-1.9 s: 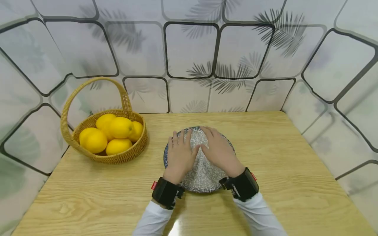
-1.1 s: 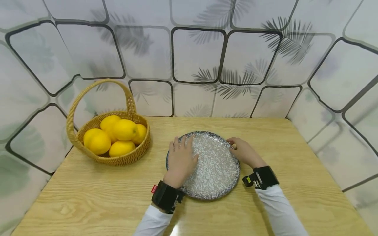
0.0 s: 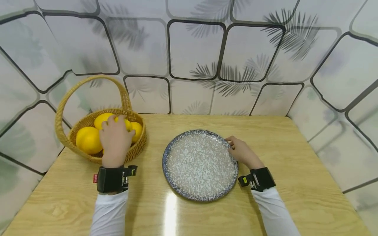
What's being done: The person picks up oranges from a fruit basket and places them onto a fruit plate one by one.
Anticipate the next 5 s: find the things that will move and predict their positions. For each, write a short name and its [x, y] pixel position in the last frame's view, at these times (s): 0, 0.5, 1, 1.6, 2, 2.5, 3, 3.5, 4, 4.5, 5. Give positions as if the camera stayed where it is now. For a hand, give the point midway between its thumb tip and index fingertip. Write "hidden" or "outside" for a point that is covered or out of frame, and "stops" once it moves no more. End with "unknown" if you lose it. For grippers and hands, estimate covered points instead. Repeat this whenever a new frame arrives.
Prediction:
yellow lemon-like citrus fruit: [122, 125] [121, 126] [127, 125] [134, 119] [162, 119] [196, 134] [199, 140] [202, 143] stops
left hand: [129, 124] [124, 124] [129, 122] [138, 116] [166, 117] [199, 134] [202, 140] stops

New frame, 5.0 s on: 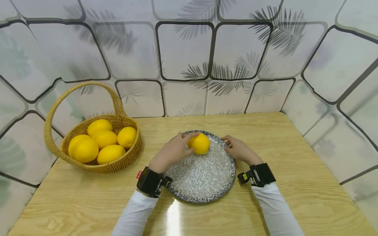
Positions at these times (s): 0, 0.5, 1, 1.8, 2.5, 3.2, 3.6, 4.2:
left hand: [197, 141] [195, 140] [180, 131] [136, 125] [130, 131] stops

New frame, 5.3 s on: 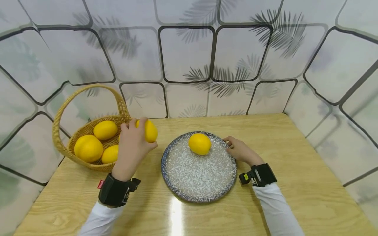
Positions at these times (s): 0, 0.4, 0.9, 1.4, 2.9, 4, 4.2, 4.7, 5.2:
yellow lemon-like citrus fruit: [148, 131] [166, 141] [178, 151] [181, 155] stops
left hand: [150, 131] [169, 140] [181, 150] [185, 155] [184, 149] [162, 143] [151, 142] [119, 139] [118, 147]

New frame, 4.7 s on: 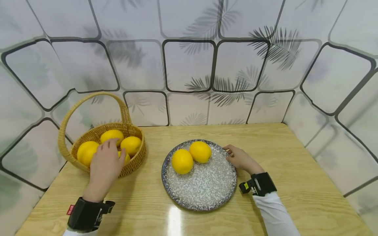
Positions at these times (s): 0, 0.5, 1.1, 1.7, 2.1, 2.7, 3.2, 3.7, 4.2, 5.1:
yellow lemon-like citrus fruit: [122, 159] [120, 159] [121, 157] [121, 156] [120, 155] [118, 154] [116, 152] [123, 151] [136, 152] [164, 166]
left hand: [122, 145] [121, 152] [123, 156] [126, 154] [124, 153] [123, 152] [123, 149] [130, 147] [142, 149] [170, 163]

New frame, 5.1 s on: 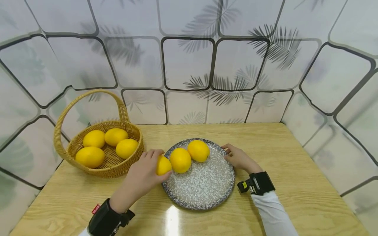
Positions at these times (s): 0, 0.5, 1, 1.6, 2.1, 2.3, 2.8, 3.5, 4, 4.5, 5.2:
yellow lemon-like citrus fruit: [162, 165] [173, 172] [179, 173] [181, 173] [180, 173] [179, 173] [179, 173] [177, 174] stops
left hand: [168, 162] [178, 170] [185, 170] [187, 170] [186, 170] [185, 170] [185, 169] [176, 161] [152, 146] [125, 137] [132, 142]

